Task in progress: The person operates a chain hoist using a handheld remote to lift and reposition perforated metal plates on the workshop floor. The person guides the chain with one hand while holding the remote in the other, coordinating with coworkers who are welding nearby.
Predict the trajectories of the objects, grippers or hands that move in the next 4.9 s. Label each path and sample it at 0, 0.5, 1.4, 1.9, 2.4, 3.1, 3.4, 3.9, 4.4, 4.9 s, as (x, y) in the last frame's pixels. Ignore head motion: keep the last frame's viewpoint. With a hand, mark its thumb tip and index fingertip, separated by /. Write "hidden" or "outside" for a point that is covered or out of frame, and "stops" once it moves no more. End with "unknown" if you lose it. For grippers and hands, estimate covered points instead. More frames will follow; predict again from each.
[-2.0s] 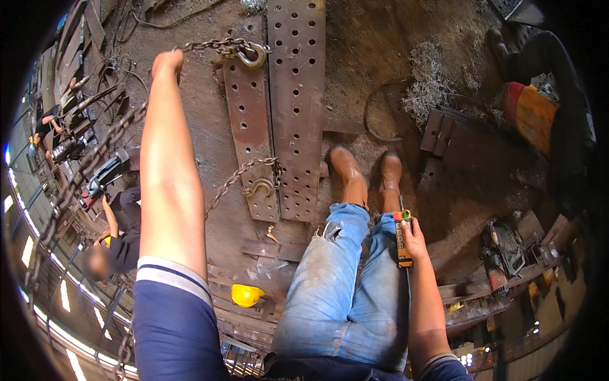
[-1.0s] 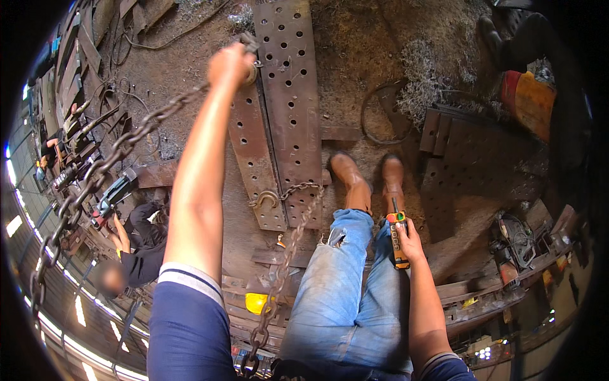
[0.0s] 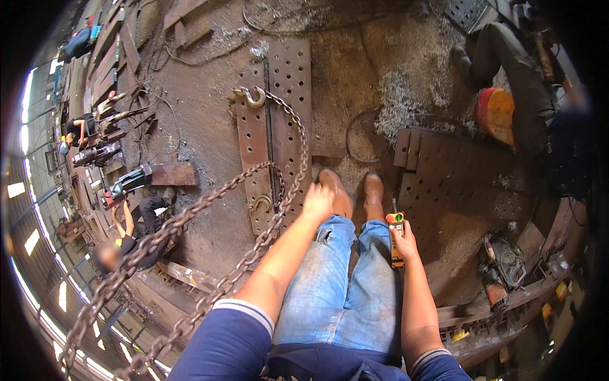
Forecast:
orange handheld remote control: (396, 240) (437, 239) (360, 295) (308, 322) (384, 260) (413, 269) (424, 270) (411, 251) (328, 332) (363, 328)
steel chain with hook: (186, 215) (186, 215) (186, 215) (186, 215) (148, 228) (127, 231) (126, 228) (184, 240) (235, 357) (234, 333)
left hand: (329, 205)/(326, 194) (269, 268)/(264, 261) (315, 337)/(318, 337) outside/(169, 377) (127, 366)/(128, 365) (98, 361)/(102, 362) (90, 337)/(94, 339) (167, 354)/(172, 360) outside outside
right hand: (391, 226)/(398, 223) (427, 234)/(441, 225) (332, 303)/(347, 267) (285, 330)/(291, 297) (362, 261)/(377, 235) (402, 263)/(416, 258) (415, 265)/(428, 258) (388, 251)/(413, 224) (310, 338)/(320, 318) (342, 334)/(356, 307)

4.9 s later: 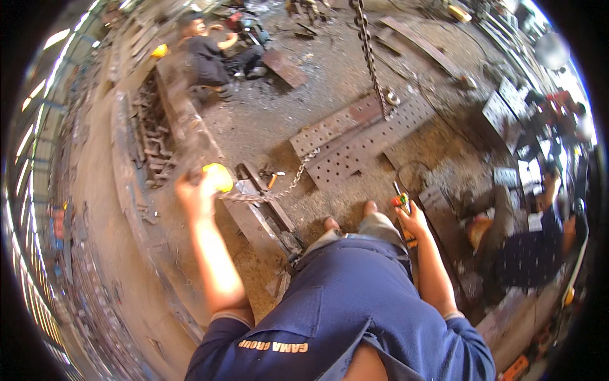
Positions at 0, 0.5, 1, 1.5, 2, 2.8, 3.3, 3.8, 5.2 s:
orange handheld remote control: (405, 220) (422, 193) (302, 78) (250, 54) (261, 72) (235, 85) (256, 100) (230, 87) (256, 89)
steel chain with hook: (202, 178) (240, 128) (240, 96) (291, 95) (258, 96) (254, 107) (227, 55) (197, 47) (300, 103)
left hand: (209, 167)/(202, 181) (275, 109)/(270, 121) (224, 89)/(223, 94) (235, 98)/(236, 93) (219, 75)/(223, 68) (210, 91)/(218, 83) (173, 98)/(172, 94) (153, 92)/(154, 93) (242, 112)/(246, 105)
right hand: (396, 209)/(412, 201) (414, 180)/(426, 174) (294, 63)/(291, 72) (239, 43)/(248, 45) (253, 70)/(264, 64) (225, 82)/(234, 78) (238, 91)/(246, 85) (218, 88)/(225, 81) (245, 86)/(253, 83)

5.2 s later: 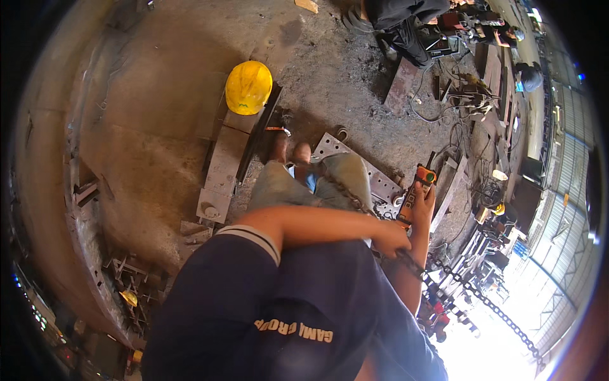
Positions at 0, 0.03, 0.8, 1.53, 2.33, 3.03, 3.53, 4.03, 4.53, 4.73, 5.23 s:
orange handheld remote control: (415, 197) (417, 199) (422, 260) (385, 247) (388, 245) (381, 240) (362, 245) (392, 239) (399, 235) (396, 219) (399, 168)
steel chain with hook: (402, 253) (403, 254) (419, 239) (364, 269) (363, 174) (355, 152) (397, 81) (448, 108) (481, 122) (492, 130) (491, 148)
left hand: (399, 248)/(405, 240) (398, 254)/(404, 247) (417, 246)/(413, 240) (357, 271)/(358, 264) (362, 184)/(355, 175) (360, 162)/(351, 155) (402, 98)/(388, 88) (449, 119)/(437, 112) (483, 130)/(478, 123) (494, 139)/(491, 133) (492, 154)/(490, 152)
right hand: (418, 181)/(419, 179) (420, 183)/(422, 181) (433, 252)/(433, 245) (393, 241)/(389, 238) (398, 236)/(398, 226) (391, 230)/(394, 224) (373, 236)/(373, 235) (405, 232)/(400, 233) (413, 231)/(407, 232) (409, 217)/(402, 218) (410, 168)/(400, 175)

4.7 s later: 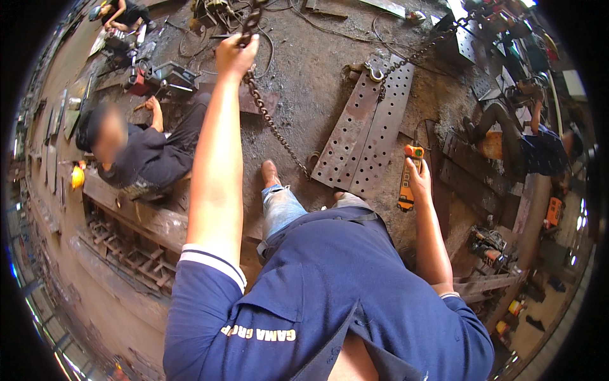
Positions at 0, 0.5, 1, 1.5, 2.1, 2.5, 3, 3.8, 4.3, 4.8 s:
orange handheld remote control: (409, 177) (350, 209) (337, 269) (351, 239) (340, 249) (334, 250) (438, 170) (509, 67) (504, 27) (506, 11)
steel chain with hook: (423, 49) (423, 49) (423, 49) (423, 49) (423, 49) (423, 49) (423, 49) (497, 41) outside outside
steel chain with hook: (245, 46) (276, 22) (294, 11) (287, 10) (317, 40) outside outside outside outside outside
left hand: (257, 38)/(251, 42) (285, 21)/(282, 21) (293, 15)/(295, 14) (285, 15)/(285, 13) (320, 43)/(317, 41) outside unknown
right hand: (409, 160)/(409, 160) (349, 191)/(358, 194) (339, 252)/(350, 260) (347, 221)/(364, 228) (337, 234)/(352, 240) (335, 240)/(342, 250) (452, 160)/(448, 162) (526, 77)/(519, 71) (520, 30)/(516, 28) (517, 8)/(517, 12)

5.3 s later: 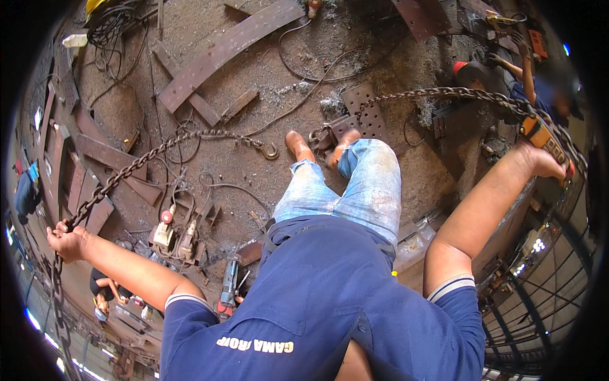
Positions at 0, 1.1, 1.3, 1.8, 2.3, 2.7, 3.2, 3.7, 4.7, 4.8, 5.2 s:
orange handheld remote control: (546, 144) (537, 79) (539, 134) (538, 114) (535, 138) (531, 160) (544, 154) (524, 152) (504, 197) (499, 189) (501, 198)
steel chain with hook: (481, 95) (433, 66) (449, 111) (457, 93) (469, 95) (460, 133) (491, 79) (437, 133) (451, 169) (438, 169) (453, 169)
steel chain with hook: (81, 214) (121, 281) (111, 274) (112, 285) (71, 237) (86, 277) (70, 247) (99, 248) (89, 105) (95, 87) (96, 89)
left hand: (49, 228)/(55, 232) (100, 295)/(105, 295) (89, 293)/(95, 295) (89, 305)/(98, 310) (41, 253)/(51, 256) (56, 292)/(66, 297) (34, 266)/(44, 276) (69, 253)/(77, 257) (60, 91)/(62, 94) (66, 71)/(68, 77) (73, 71)/(75, 76)
right hand: (568, 173)/(566, 139) (581, 139)/(568, 85) (566, 165)/(562, 121) (567, 150)/(563, 115) (567, 183)/(571, 141) (560, 204)/(564, 149) (560, 193)/(565, 146) (560, 199)/(560, 138) (529, 224)/(533, 194) (528, 221)/(528, 198) (531, 227)/(533, 203)

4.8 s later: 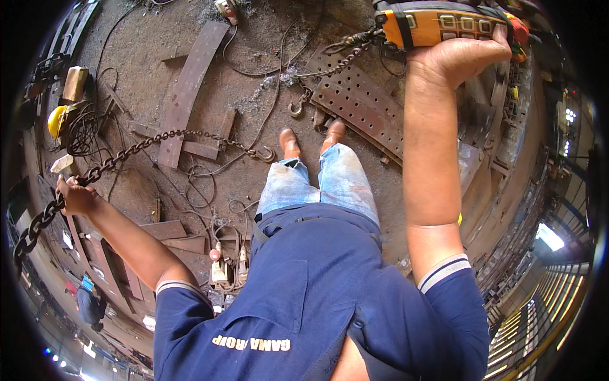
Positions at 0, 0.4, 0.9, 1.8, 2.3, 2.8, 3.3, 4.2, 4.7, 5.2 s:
orange handheld remote control: (449, 27) (456, 30) (423, 66) (409, 275) (316, 268) (310, 273) (303, 278) (292, 291) (294, 291) (305, 292)
steel chain with hook: (360, 50) (368, 35) (381, 118) (447, 184) (462, 171) (456, 147) (447, 168) (399, 176) (406, 154) (432, 125)
steel chain with hook: (88, 178) (88, 178) (150, 109) (443, 187) (459, 174) (451, 152) (442, 172) (399, 177) (410, 155) (436, 126)
left hand: (60, 179)/(64, 183) (64, 175)/(68, 178) (176, 94)/(168, 108) (433, 195)/(435, 189) (466, 175)/(463, 173) (457, 157)/(454, 152) (445, 176)/(443, 174) (407, 178)/(402, 178) (417, 154)/(410, 155) (441, 128)/(439, 127)
right hand: (508, 36)/(487, 13) (514, 37)/(493, 11) (468, 58)/(458, 42) (421, 275)/(422, 262) (320, 265)/(315, 265) (313, 269)/(306, 272) (308, 275)/(301, 278) (300, 287)/(298, 287) (301, 287)/(300, 285) (313, 286)/(312, 287)

